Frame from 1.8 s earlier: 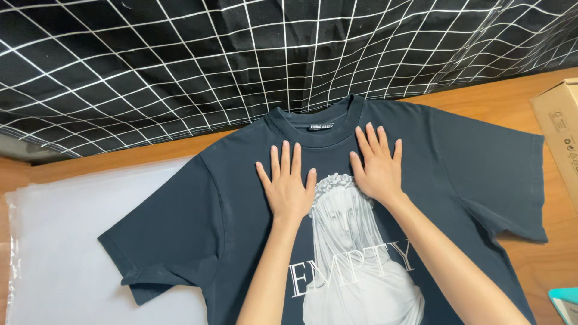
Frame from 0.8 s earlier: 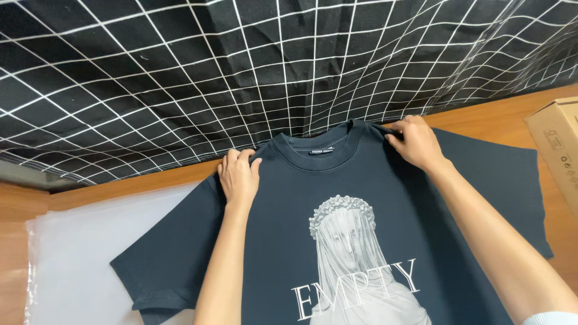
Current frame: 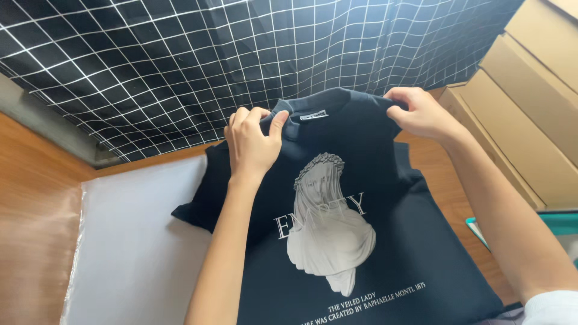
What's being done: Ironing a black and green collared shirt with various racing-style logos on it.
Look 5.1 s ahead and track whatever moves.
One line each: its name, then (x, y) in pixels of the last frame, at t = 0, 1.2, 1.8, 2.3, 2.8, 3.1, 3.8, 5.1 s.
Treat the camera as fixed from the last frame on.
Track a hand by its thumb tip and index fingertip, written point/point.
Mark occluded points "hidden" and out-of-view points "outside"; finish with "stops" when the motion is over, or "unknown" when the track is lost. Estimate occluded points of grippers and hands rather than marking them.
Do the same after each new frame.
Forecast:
dark T-shirt with veiled lady print: (330, 221) outside outside hidden hidden hidden outside hidden

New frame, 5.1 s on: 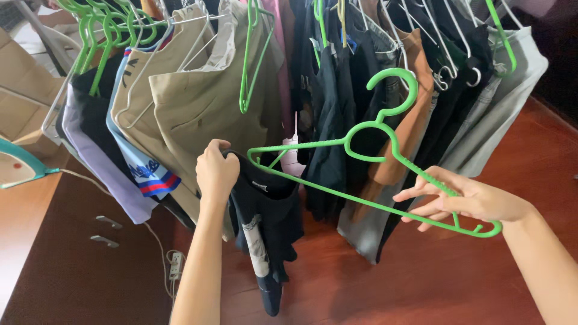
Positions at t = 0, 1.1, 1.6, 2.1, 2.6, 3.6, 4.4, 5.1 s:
dark T-shirt with veiled lady print: (264, 221) (239, 224) (236, 229) (223, 197) (219, 212) (216, 225) (260, 243) (256, 231)
green plastic hanger: (375, 167) (294, 179) (281, 181) (309, 166) (294, 177) (230, 160) (216, 170) (273, 165)
left hand: (226, 160)/(229, 147) (224, 162)/(234, 156) (231, 161)/(243, 147) (151, 156)/(151, 165) (229, 171)/(220, 164) (174, 171)/(168, 168) (170, 186)/(170, 187) (229, 181)/(220, 180)
right hand: (436, 201)/(418, 188) (351, 211)/(317, 211) (326, 211)/(307, 217) (342, 204)/(334, 212) (341, 207)/(319, 215) (325, 191)/(317, 183) (385, 216)/(388, 222) (313, 188)/(307, 176)

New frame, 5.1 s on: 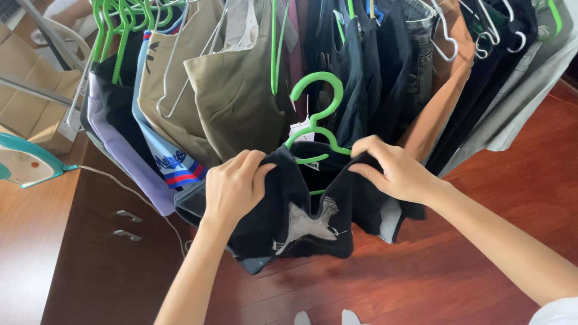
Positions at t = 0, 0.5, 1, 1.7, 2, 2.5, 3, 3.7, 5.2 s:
dark T-shirt with veiled lady print: (303, 212) (303, 212) (323, 218) (318, 212) (320, 216) (353, 211) (347, 156) (330, 117) (335, 119)
green plastic hanger: (314, 144) (314, 147) (339, 132) (329, 130) (332, 137) (324, 115) (343, 29) outside hidden
left hand: (273, 163)/(262, 162) (274, 173)/(264, 170) (254, 176)/(242, 179) (235, 176)/(217, 183) (241, 158)/(225, 158) (289, 92)/(267, 82) (297, 87)/(291, 87) (297, 79)/(293, 85) (129, 273)/(129, 258)
right hand: (357, 166)/(350, 154) (370, 154)/(375, 146) (402, 140)/(405, 135) (406, 145)/(404, 146) (399, 196)/(388, 204) (366, 159)/(365, 170) (351, 85)/(349, 90) (316, 38)/(319, 46) (269, 169)/(257, 171)

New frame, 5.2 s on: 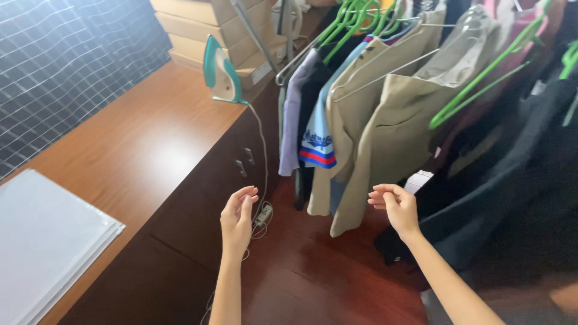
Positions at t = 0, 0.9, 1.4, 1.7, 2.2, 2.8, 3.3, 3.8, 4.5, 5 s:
left hand: (248, 197)/(253, 187) outside outside outside outside outside outside outside outside outside
right hand: (386, 195)/(374, 189) (185, 211)/(183, 215) (81, 307)/(87, 309) outside outside outside outside outside outside outside

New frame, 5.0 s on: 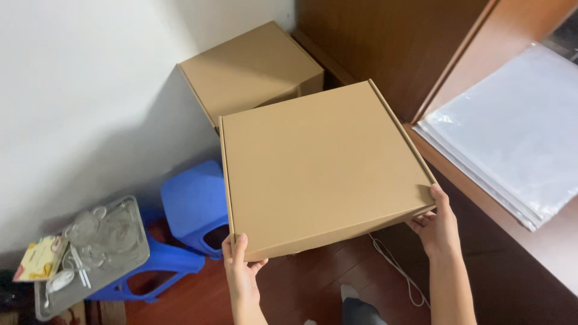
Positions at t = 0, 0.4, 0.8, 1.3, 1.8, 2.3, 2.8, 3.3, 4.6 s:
flat brown cardboard box: (321, 170) (381, 194) (520, 239) outside outside outside outside outside outside
left hand: (243, 237)/(241, 233) (271, 230)/(270, 221) (383, 227)/(378, 218) outside/(566, 257) outside outside outside outside/(563, 242) outside
right hand: (434, 188)/(425, 192) (522, 273)/(503, 266) outside outside outside outside outside outside outside

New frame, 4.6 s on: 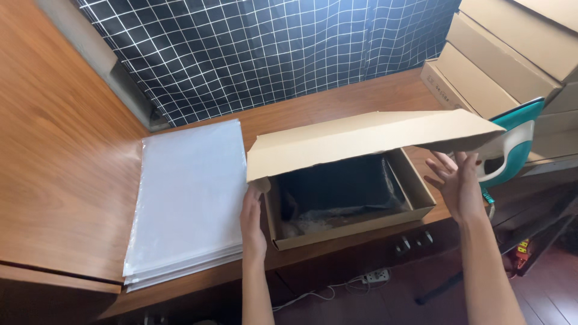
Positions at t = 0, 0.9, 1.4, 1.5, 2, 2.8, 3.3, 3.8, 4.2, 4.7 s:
flat brown cardboard box: (348, 176) (332, 110) (322, 102) (319, 99) (313, 89) (315, 98) stops
dark folded garment in clear plastic bag: (336, 194) (336, 194) (336, 194) (336, 194) (336, 194) (328, 171) (335, 170) (339, 150) (322, 130) (236, 164)
left hand: (255, 200)/(254, 179) (246, 120)/(252, 107) (251, 107)/(250, 102) (250, 102)/(248, 97) (249, 83)/(244, 78) (287, 152)/(272, 150) (291, 137)/(286, 145) (291, 130)/(294, 129) (260, 111)/(267, 112) (163, 186)/(175, 178)
right hand: (477, 155)/(460, 144) (401, 81)/(407, 66) (384, 79)/(378, 76) (378, 74)/(372, 73) (372, 58)/(369, 54) (362, 133)/(368, 123) (358, 119)/(367, 129) (375, 99)/(368, 103) (376, 69)/(362, 74) (243, 86)/(237, 89)

